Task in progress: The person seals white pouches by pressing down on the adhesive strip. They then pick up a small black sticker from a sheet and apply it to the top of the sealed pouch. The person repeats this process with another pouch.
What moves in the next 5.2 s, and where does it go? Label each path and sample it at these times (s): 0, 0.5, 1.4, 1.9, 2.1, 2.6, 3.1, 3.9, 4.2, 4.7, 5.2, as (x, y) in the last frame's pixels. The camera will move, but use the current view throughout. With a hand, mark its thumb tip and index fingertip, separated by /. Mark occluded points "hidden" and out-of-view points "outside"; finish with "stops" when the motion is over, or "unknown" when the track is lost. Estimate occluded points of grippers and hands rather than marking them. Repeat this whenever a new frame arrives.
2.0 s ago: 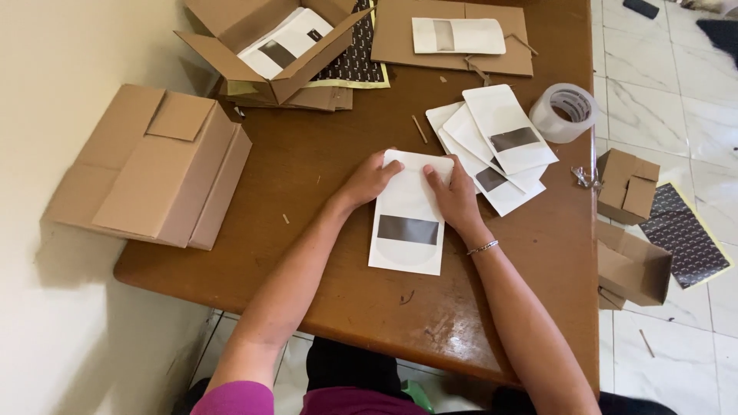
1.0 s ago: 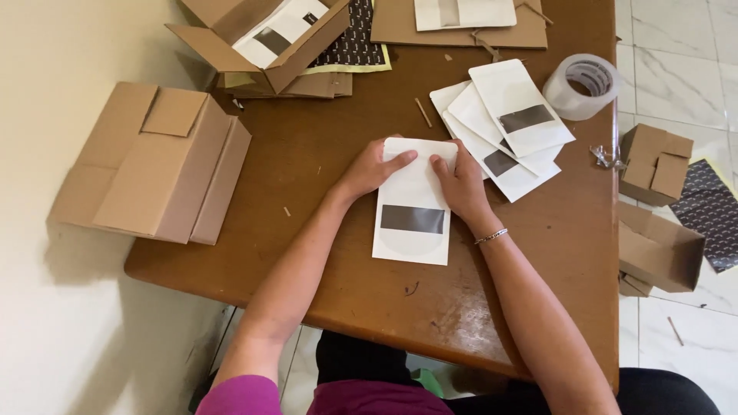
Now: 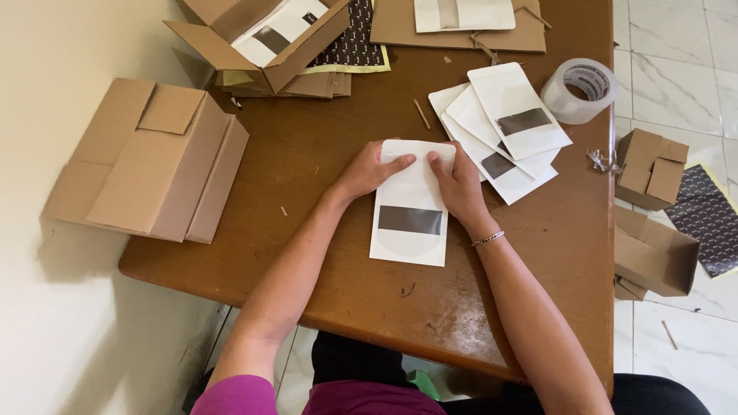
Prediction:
left hand: (416, 160)/(412, 165) (420, 160)/(412, 165) (413, 157)/(412, 163) (414, 156)/(411, 160) (411, 158)/(410, 163) (419, 161)/(409, 169) (420, 159)/(414, 164) (416, 159)/(413, 159) (413, 156)/(408, 162) (416, 160)/(417, 151) (408, 155)/(405, 160)

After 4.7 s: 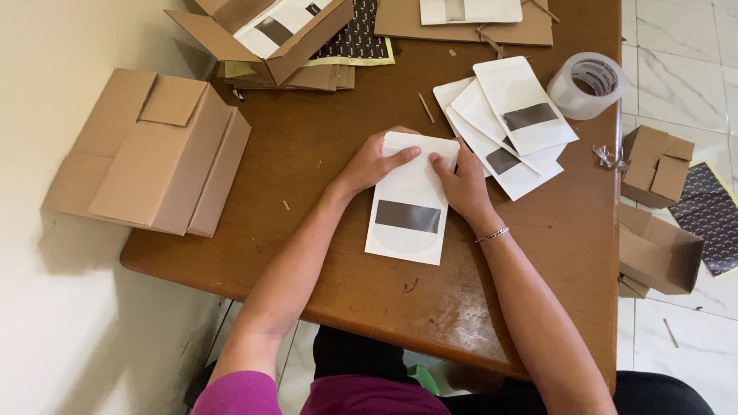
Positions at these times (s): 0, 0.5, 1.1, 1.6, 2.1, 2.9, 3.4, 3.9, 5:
white pouch with window: (412, 198) (412, 197) (407, 204) (391, 207) (380, 195) (375, 189) (374, 189) (383, 204) (364, 192)
left hand: (421, 154)/(422, 145) (413, 149)/(409, 154) (412, 153)/(406, 159) (417, 160)/(406, 169) (404, 141)/(391, 153) (397, 132)/(388, 143) (397, 133)/(388, 143) (417, 163)/(404, 168) (396, 141)/(386, 152)
right hand: (433, 152)/(440, 156) (428, 152)/(437, 154) (438, 146)/(438, 150) (419, 168)/(422, 169) (417, 170)/(427, 174) (417, 167)/(425, 174) (417, 167)/(425, 174) (415, 170)/(422, 171) (432, 153)/(418, 161)

